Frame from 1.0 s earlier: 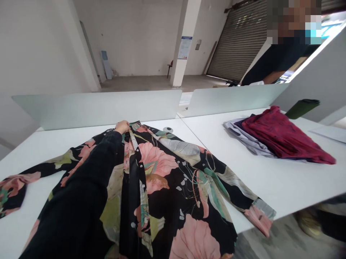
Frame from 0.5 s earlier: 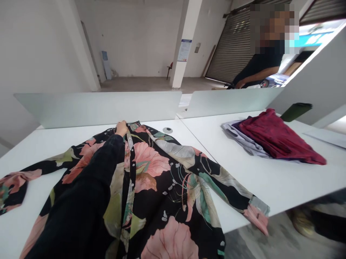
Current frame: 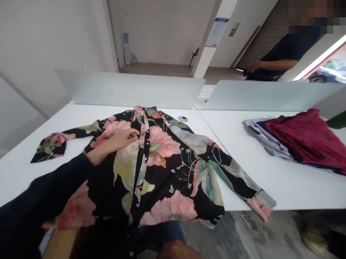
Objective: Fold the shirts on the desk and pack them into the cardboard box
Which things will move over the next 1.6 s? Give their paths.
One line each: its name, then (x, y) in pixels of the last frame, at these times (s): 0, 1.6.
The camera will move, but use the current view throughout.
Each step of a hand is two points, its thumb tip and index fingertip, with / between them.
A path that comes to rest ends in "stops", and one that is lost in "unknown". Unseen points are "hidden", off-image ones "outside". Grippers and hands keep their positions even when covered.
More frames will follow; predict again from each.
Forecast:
black floral button-up shirt: (145, 160) (140, 170)
left hand: (137, 139)/(139, 136) (138, 233)/(136, 245)
right hand: (158, 252)/(152, 246) (140, 239)/(142, 258)

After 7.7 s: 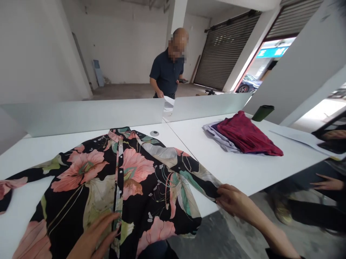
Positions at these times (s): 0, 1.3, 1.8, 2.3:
black floral button-up shirt: (120, 183) (119, 179) (122, 173) (129, 172)
left hand: (114, 220)/(120, 206) (137, 143)/(138, 141) (146, 133)/(145, 134) (145, 129)/(144, 129)
right hand: (220, 198)/(216, 197) (215, 145)/(212, 145) (223, 148)/(223, 147) unknown

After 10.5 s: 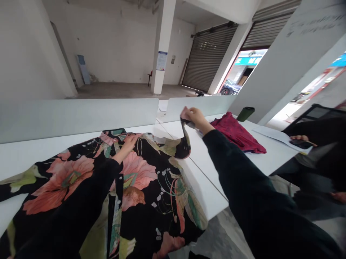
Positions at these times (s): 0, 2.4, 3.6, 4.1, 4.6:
black floral button-up shirt: (116, 189) (119, 191) (117, 190) (118, 189) (107, 174)
right hand: (185, 111)/(185, 114) (162, 141)/(161, 143) (168, 134)/(168, 132) (172, 160)/(170, 159) (170, 159)/(168, 158)

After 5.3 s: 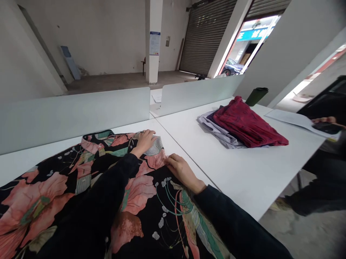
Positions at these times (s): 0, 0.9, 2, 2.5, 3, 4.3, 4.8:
black floral button-up shirt: (111, 201) (107, 212) (116, 214) (89, 239) (77, 256) (109, 217) (107, 221)
left hand: (156, 137)/(155, 135) (87, 158)/(87, 160) outside outside (17, 175)/(32, 162) (32, 188)/(40, 173) (20, 188)/(20, 176)
right hand: (168, 164)/(163, 163) (167, 166)/(165, 168) (108, 180)/(112, 182) (4, 207)/(12, 204) outside/(1, 183) (127, 151)/(124, 147) (141, 151)/(138, 149)

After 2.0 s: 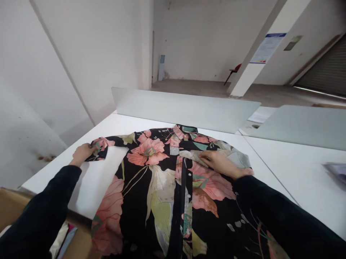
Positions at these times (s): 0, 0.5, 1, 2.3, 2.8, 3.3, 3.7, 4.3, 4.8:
left hand: (98, 145)/(92, 150) (115, 117)/(118, 116) (169, 126)/(173, 123) (147, 137)/(151, 131) (147, 134)/(146, 128) (146, 135)/(146, 131) (151, 142)/(150, 136) (151, 150)/(153, 142) (151, 162)/(155, 157)
right hand: (200, 158)/(199, 161) (159, 138)/(158, 139) (158, 134)/(160, 127) (213, 147)/(211, 143) (227, 154)/(221, 150) (226, 154)/(222, 151) (232, 155)/(228, 153) (229, 158)/(225, 156) (207, 145)/(204, 145)

